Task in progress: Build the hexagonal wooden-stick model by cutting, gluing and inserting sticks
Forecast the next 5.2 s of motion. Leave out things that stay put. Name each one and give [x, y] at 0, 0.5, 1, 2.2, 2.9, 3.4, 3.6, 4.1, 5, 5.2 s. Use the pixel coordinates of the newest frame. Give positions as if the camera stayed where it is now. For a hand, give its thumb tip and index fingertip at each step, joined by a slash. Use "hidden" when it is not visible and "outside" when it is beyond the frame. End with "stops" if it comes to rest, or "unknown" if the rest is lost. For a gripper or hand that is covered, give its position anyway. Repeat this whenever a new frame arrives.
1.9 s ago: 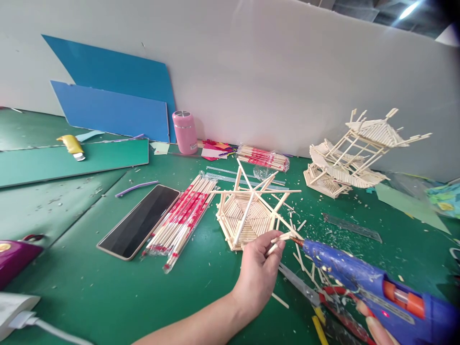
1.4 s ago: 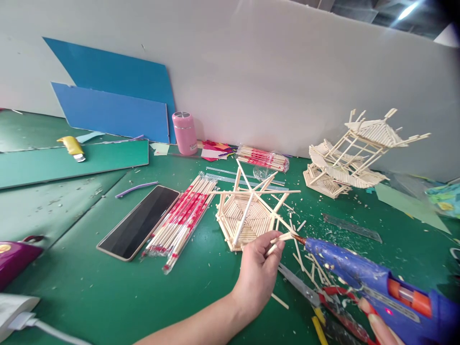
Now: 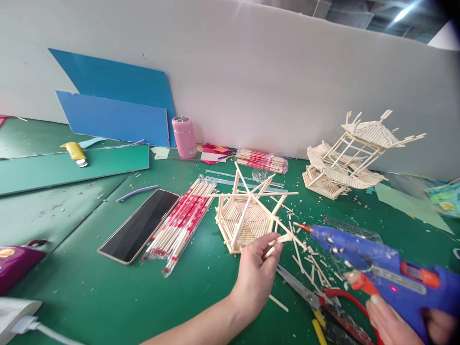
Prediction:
short wooden stick: [276, 245] [256, 299] [267, 324] [251, 232] [252, 231] [252, 230] [252, 230] [253, 231] [261, 243] [262, 235]
left hand: [286, 242]/[286, 241] [278, 298]/[270, 283] [265, 321]/[269, 329] [238, 240]/[234, 229] [245, 235]/[245, 238] [244, 236]/[246, 240] [243, 235]/[246, 238] [244, 235]/[246, 233] [282, 255]/[276, 261] [280, 240]/[279, 249]

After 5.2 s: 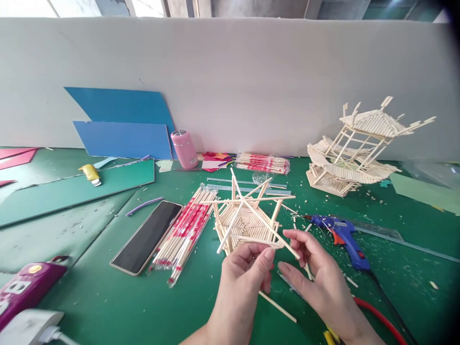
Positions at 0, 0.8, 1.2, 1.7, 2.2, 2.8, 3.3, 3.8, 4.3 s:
left hand: [275, 247]/[276, 256] [268, 236]/[273, 253] [268, 234]/[274, 241] [269, 234]/[276, 239] [267, 235]/[275, 238] [265, 233]/[275, 237] [271, 237]/[278, 240] [271, 237]/[275, 231] [270, 236]/[275, 232]
right hand: [284, 261]/[286, 234] [275, 251]/[269, 247] stops

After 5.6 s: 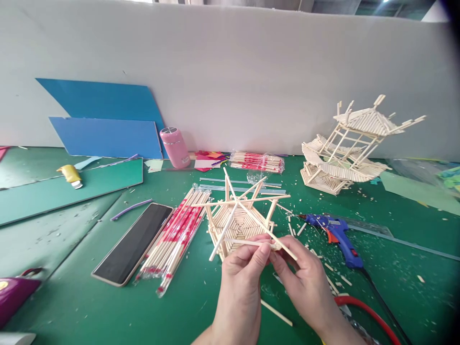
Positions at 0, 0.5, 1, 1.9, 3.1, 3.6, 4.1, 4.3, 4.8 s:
short wooden stick: [256, 243] [252, 253] [250, 249] [249, 244] stops
left hand: [270, 244]/[274, 246] [248, 266]/[249, 267] [224, 253]/[221, 241] [226, 248]/[231, 244] [227, 247]/[232, 247] [228, 247]/[229, 236] [226, 275]/[227, 271] [247, 307]/[258, 301] [258, 310]/[253, 323]
right hand: [271, 255]/[265, 248] [275, 258]/[274, 241] unknown

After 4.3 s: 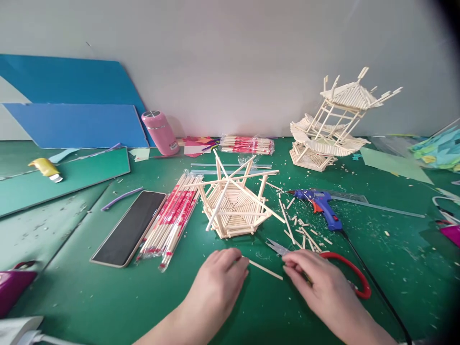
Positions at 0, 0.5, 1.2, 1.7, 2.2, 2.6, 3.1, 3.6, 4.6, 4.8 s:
short wooden stick: [260, 267] [259, 273] [264, 266] [263, 245] [255, 226] [245, 219] [236, 214] [233, 212] stops
left hand: [242, 270]/[251, 264] [251, 273]/[248, 283] [268, 265]/[278, 290] [262, 236]/[272, 244] [246, 217]/[261, 222] [244, 217]/[260, 229] [217, 233]/[207, 225] [226, 220]/[227, 214] stops
right hand: [290, 268]/[283, 264] [273, 274]/[267, 281] [270, 275]/[274, 289] [326, 214]/[326, 207] [324, 213]/[320, 205] [263, 224]/[250, 219] [262, 218]/[253, 215] [259, 217]/[249, 213] stops

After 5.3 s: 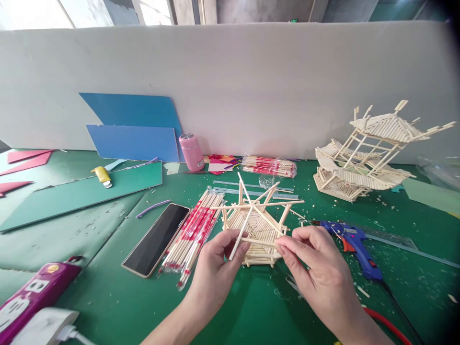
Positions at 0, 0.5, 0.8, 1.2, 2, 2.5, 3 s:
left hand: [250, 245]/[250, 240] [249, 244]/[250, 239] [249, 245]/[250, 239] [250, 245]/[250, 240] [248, 245]/[250, 239] [246, 251]/[245, 230] [250, 251]/[256, 238]

